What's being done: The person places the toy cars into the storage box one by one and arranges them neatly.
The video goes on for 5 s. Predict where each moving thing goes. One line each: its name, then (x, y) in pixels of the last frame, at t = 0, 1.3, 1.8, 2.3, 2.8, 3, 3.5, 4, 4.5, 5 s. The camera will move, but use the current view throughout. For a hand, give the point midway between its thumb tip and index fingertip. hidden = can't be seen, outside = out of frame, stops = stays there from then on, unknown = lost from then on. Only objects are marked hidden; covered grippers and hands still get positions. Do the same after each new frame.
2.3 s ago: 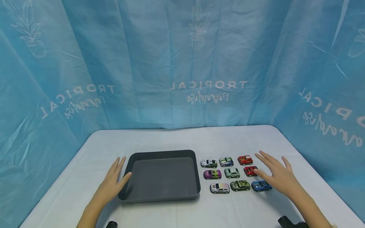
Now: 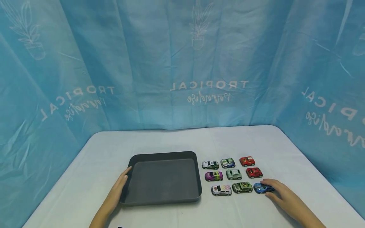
blue toy car: (264, 188) (263, 185) (256, 184) (242, 184) (229, 178) (223, 178) (204, 175) (185, 177) (163, 180) (152, 186)
right hand: (263, 189) (263, 185) (255, 185) (243, 185) (230, 178) (224, 177) (204, 175) (185, 177) (164, 180) (152, 186)

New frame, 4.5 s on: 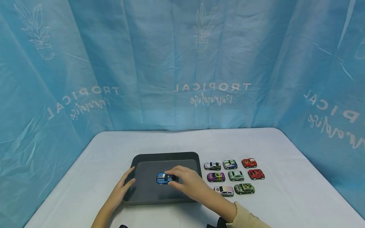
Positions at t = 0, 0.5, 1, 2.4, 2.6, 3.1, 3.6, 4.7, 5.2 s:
blue toy car: (167, 179) (155, 185) (150, 191) stops
right hand: (167, 179) (155, 185) (150, 191) (152, 186) (154, 183) (168, 177) (186, 174) (229, 171) (247, 167)

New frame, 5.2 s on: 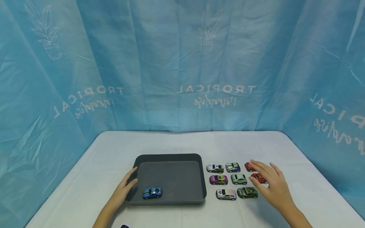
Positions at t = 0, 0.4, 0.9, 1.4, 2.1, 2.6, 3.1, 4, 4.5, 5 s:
red and black toy car: (259, 178) (259, 178) (259, 178) (259, 178) (260, 178) (256, 173) (246, 175) (221, 185) (198, 187) (174, 184)
right hand: (250, 170) (258, 168) (258, 172) (256, 175) (260, 176) (255, 173) (245, 176) (220, 187) (196, 188) (172, 185)

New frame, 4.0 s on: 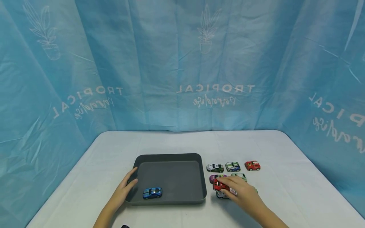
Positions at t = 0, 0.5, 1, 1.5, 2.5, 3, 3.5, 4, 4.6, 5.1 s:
red and black toy car: (221, 184) (199, 186) (175, 183) (158, 175) (153, 181) stops
right hand: (221, 186) (196, 188) (172, 184) (155, 175) (150, 181) (151, 179) (162, 170) (180, 168) (209, 167) (238, 160)

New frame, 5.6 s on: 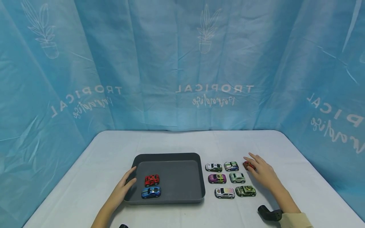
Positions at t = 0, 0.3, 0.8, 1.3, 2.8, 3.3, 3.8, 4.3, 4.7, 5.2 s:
orange-red and white toy car: (249, 165) (249, 165) (251, 165) (247, 161) (174, 182) (153, 171) stops
right hand: (248, 163) (249, 166) (251, 165) (246, 163) (172, 184) (151, 172) (148, 169) (149, 167) (153, 163) (167, 158)

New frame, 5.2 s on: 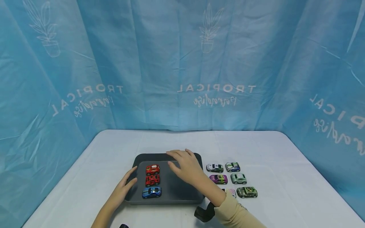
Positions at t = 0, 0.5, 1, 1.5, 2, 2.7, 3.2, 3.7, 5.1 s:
green camouflage toy car: (247, 192) (247, 192) (247, 192) (247, 192) (247, 192) (245, 192) (246, 190) (241, 183) (178, 188)
right hand: (168, 158) (189, 162) (207, 171) (227, 180) (237, 192) (243, 194) (246, 192) (238, 185) (175, 190)

